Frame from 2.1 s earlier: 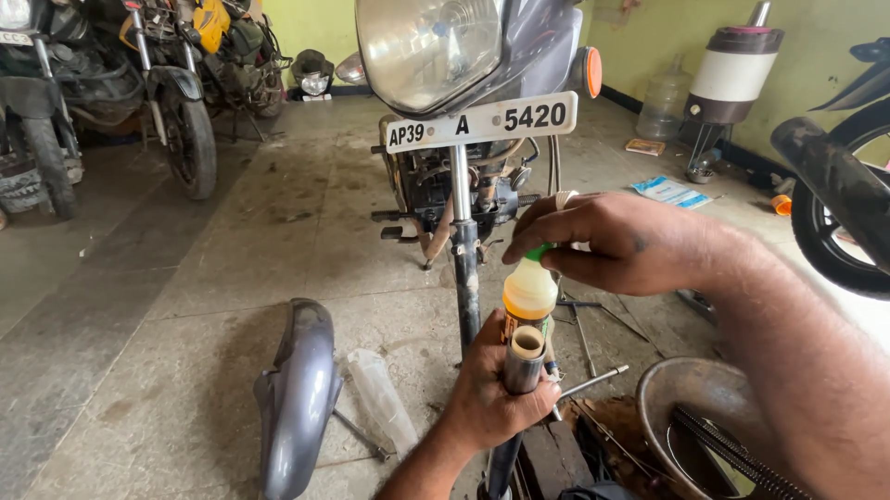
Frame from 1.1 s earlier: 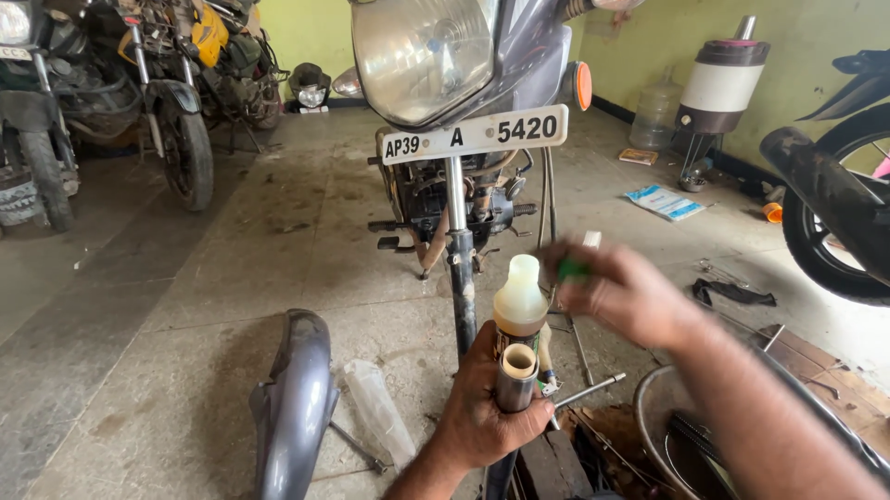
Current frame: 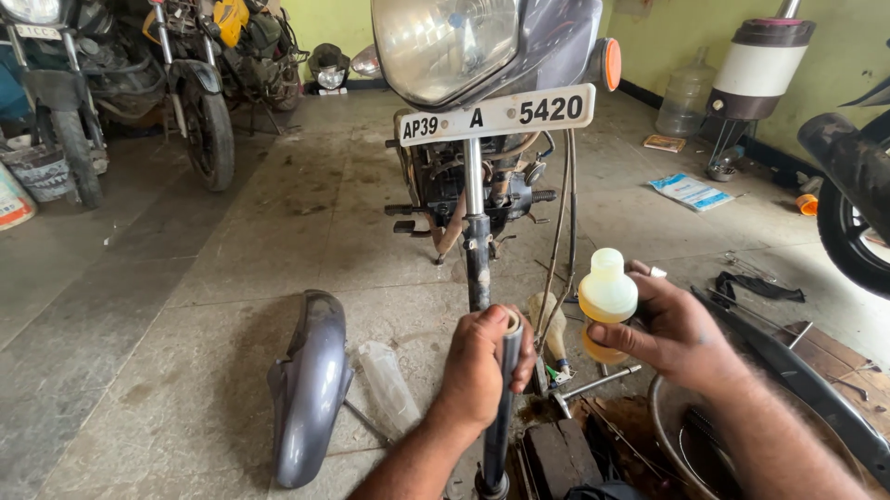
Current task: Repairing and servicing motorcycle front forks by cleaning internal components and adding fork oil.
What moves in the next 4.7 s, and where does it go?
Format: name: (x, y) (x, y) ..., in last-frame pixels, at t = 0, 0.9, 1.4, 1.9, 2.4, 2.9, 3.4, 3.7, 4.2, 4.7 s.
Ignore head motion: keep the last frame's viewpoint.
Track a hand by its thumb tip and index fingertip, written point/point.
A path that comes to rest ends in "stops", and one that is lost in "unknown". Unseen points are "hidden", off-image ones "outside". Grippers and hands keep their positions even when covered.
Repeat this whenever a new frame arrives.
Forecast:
translucent fork oil bottle: (608, 306) (586, 307) (584, 302) (586, 298) (585, 296) (586, 294) (587, 293) (589, 290) stops
left hand: (498, 305)/(519, 352) (499, 313)/(540, 357) stops
right hand: (599, 334)/(595, 295) (587, 342)/(568, 278) (597, 335)/(572, 269) (600, 333)/(579, 261) (601, 326)/(578, 257) (601, 325)/(584, 259) (607, 323)/(586, 256) (608, 320)/(589, 254) (610, 315)/(593, 250) (612, 314)/(594, 251)

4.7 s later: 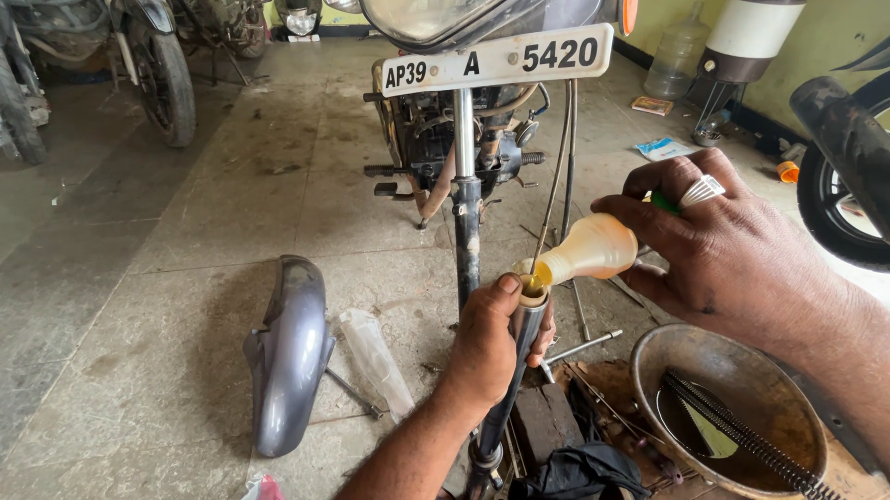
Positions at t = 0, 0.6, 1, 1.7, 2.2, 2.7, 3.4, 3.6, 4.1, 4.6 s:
translucent fork oil bottle: (602, 246) (602, 245) (603, 245) (604, 243) (602, 241) (602, 237) (598, 233) (590, 232) (572, 231) (579, 184)
left hand: (509, 275)/(545, 319) (511, 276)/(545, 321) (512, 276)/(547, 320) (512, 276)/(546, 321) (512, 273)/(548, 320) (510, 272)/(547, 321) (514, 270)/(546, 319) (515, 270)/(547, 319) (511, 269)/(549, 316) (517, 274)/(567, 296)
right hand: (622, 277)/(608, 209) (623, 274)/(605, 210) (625, 275)/(607, 210) (626, 270)/(604, 207) (632, 269)/(605, 205) (643, 266)/(605, 197) (642, 234)/(599, 182) (625, 220)/(587, 176) (597, 214)/(560, 178) (595, 215)/(535, 191)

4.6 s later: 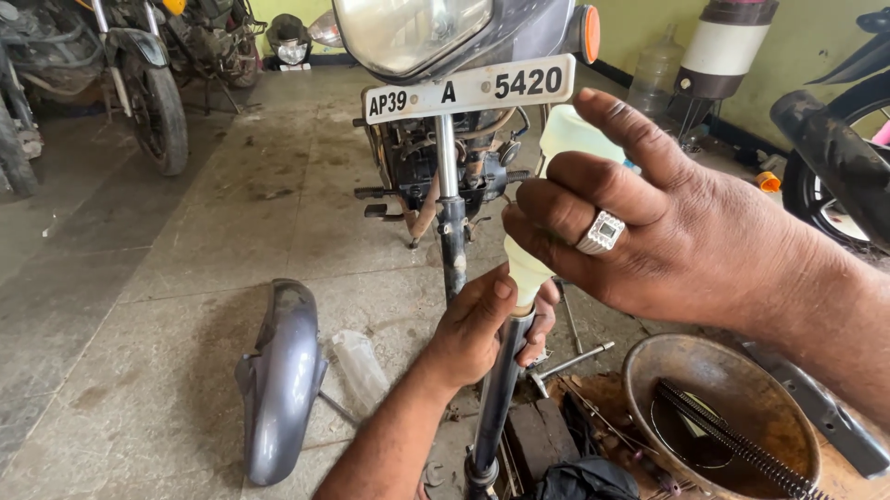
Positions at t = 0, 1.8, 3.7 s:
translucent fork oil bottle: (553, 194) (544, 172) (566, 170)
motorcycle front fork leg: (496, 397) (512, 383) (488, 401)
left hand: (501, 282)/(551, 302) (508, 263)/(538, 278) (514, 271)/(549, 277)
right hand: (570, 223)/(513, 202) outside/(704, 464) unknown

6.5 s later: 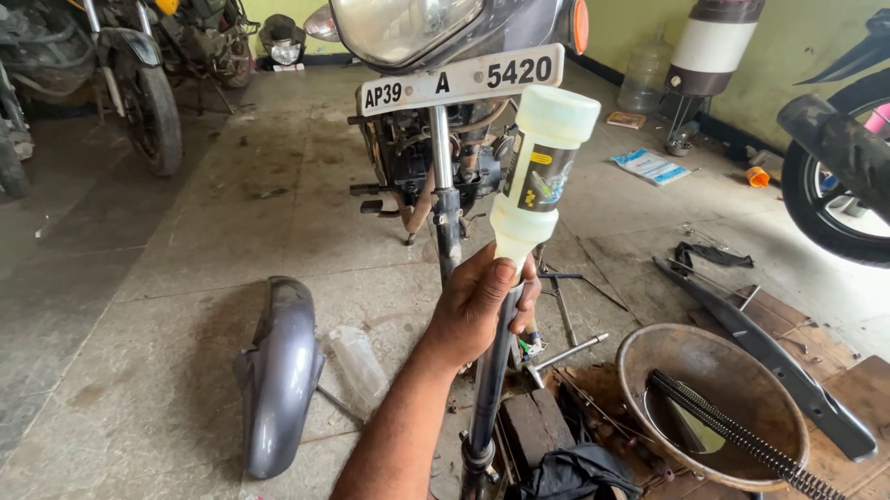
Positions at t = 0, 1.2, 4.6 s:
motorcycle front fork leg: (491, 386) (491, 382) (515, 387)
left hand: (505, 265)/(534, 277) (497, 254)/(533, 250) (502, 262)/(524, 283)
right hand: outside/(715, 484) (513, 219)/(512, 174) unknown

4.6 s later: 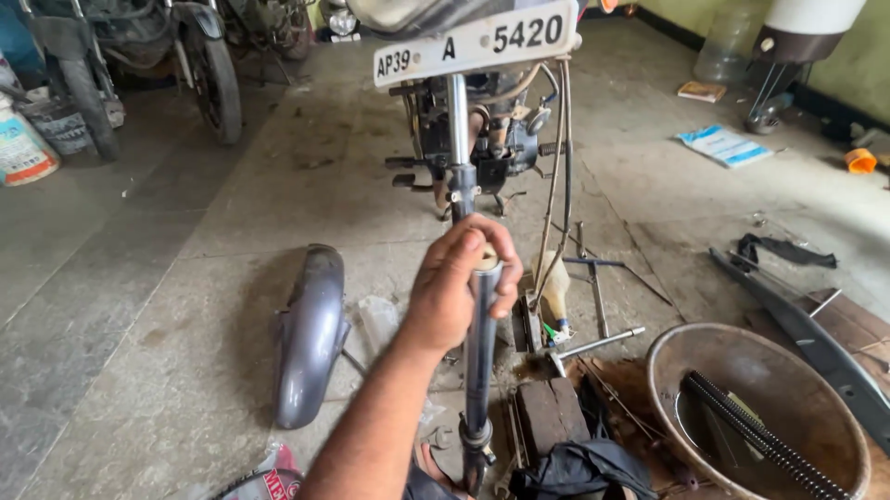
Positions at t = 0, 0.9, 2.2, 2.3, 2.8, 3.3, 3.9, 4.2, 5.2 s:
motorcycle front fork leg: (480, 368) (448, 353) (450, 380) (454, 379) (440, 390) (445, 397) (461, 398) (470, 392) (461, 396)
left hand: (476, 237)/(504, 260) (444, 240)/(505, 212) (515, 361)/(518, 339) (527, 359)/(519, 347) (499, 386)/(517, 365) (510, 343)/(494, 316) (529, 381)/(536, 368) (533, 347)/(530, 338) (503, 388)/(554, 374)

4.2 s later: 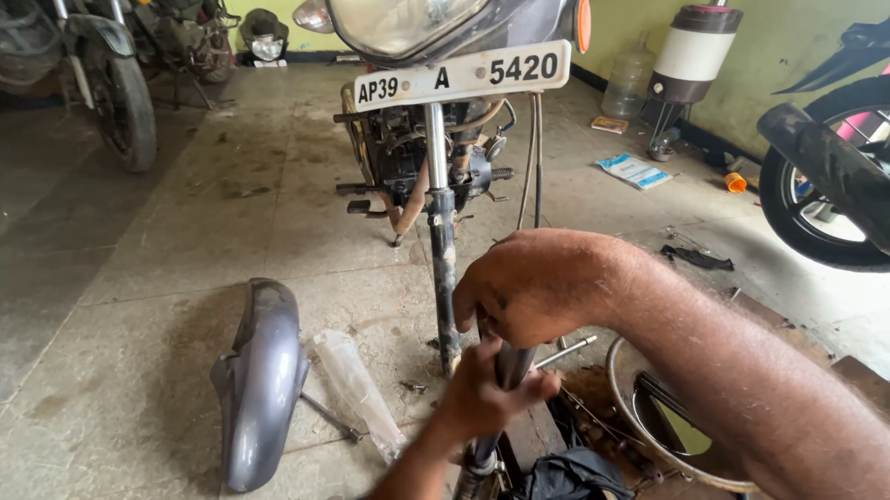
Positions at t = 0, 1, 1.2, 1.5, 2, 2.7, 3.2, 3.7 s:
left hand: (540, 363)/(532, 355) (528, 408)/(569, 387) (550, 369)/(552, 358) (540, 368)/(535, 349) (541, 370)/(535, 363) (561, 362)/(546, 343) (551, 378)/(570, 354) (544, 376)/(542, 357)
right hand: (510, 333)/(453, 332) (499, 345)/(445, 323) (504, 339)/(440, 310) (503, 339)/(439, 310) (489, 334)/(434, 304) (463, 341)/(439, 294) (437, 343)/(441, 298) (479, 314)/(442, 306)

